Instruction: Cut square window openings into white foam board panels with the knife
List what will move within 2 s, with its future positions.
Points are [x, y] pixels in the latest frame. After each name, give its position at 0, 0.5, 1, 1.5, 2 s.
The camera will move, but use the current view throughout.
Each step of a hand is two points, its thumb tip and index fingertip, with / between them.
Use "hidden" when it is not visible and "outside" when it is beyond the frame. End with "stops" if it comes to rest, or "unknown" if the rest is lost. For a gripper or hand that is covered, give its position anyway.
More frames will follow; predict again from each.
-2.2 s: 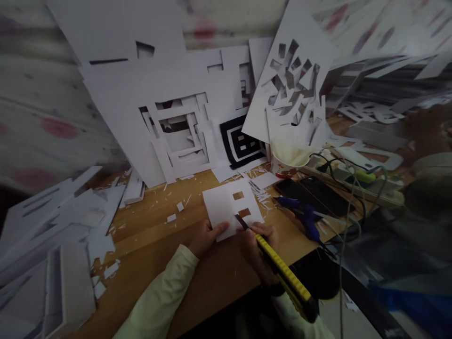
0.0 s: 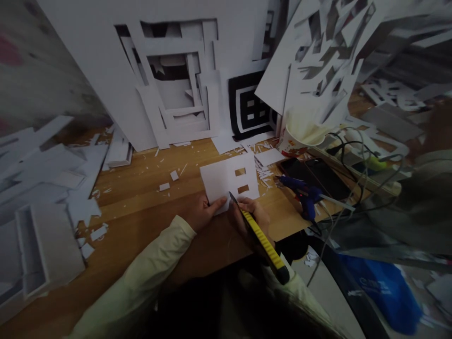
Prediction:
yellow and black utility knife: [258, 234] [258, 234] [257, 231] [261, 233] [269, 224]

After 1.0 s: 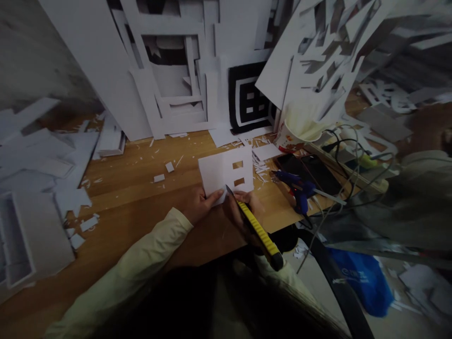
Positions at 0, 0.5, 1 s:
yellow and black utility knife: [253, 223] [256, 225] [264, 216]

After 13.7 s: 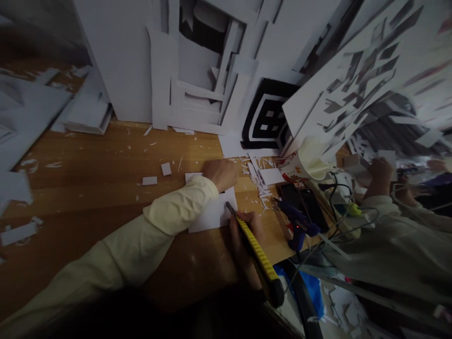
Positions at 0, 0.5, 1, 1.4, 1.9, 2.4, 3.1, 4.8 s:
small white foam panel with two windows: [212, 203] [212, 204] [211, 204] [212, 204] hidden hidden [210, 203] [226, 198]
yellow and black utility knife: hidden hidden [271, 230] [269, 207] [268, 191] [255, 181] [276, 218] [323, 220]

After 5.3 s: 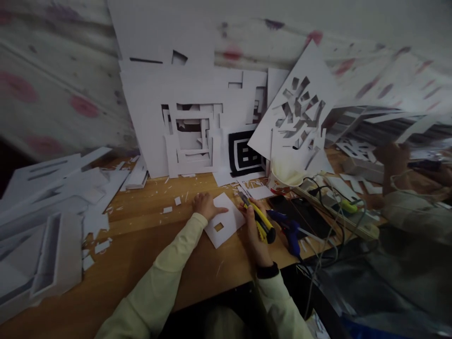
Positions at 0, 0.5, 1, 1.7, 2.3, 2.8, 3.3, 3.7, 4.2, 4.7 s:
small white foam panel with two windows: [222, 219] [203, 230] [181, 242] [206, 229] [209, 235] stops
yellow and black utility knife: [266, 214] [266, 223] [267, 233] [263, 237] [252, 232] [244, 228] [239, 232] [238, 233] [240, 235] hidden

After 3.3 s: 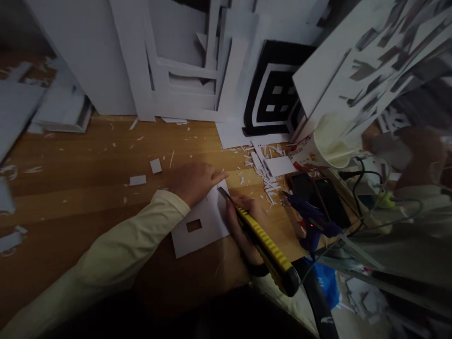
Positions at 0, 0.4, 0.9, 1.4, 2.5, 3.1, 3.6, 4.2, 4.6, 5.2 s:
yellow and black utility knife: [258, 236] [257, 239] [258, 241] hidden [261, 237] [262, 230] [255, 243] [264, 251] [260, 238] [262, 224]
right hand: [228, 203]/[231, 205] [228, 205]/[234, 213] [229, 206]/[235, 216] unknown

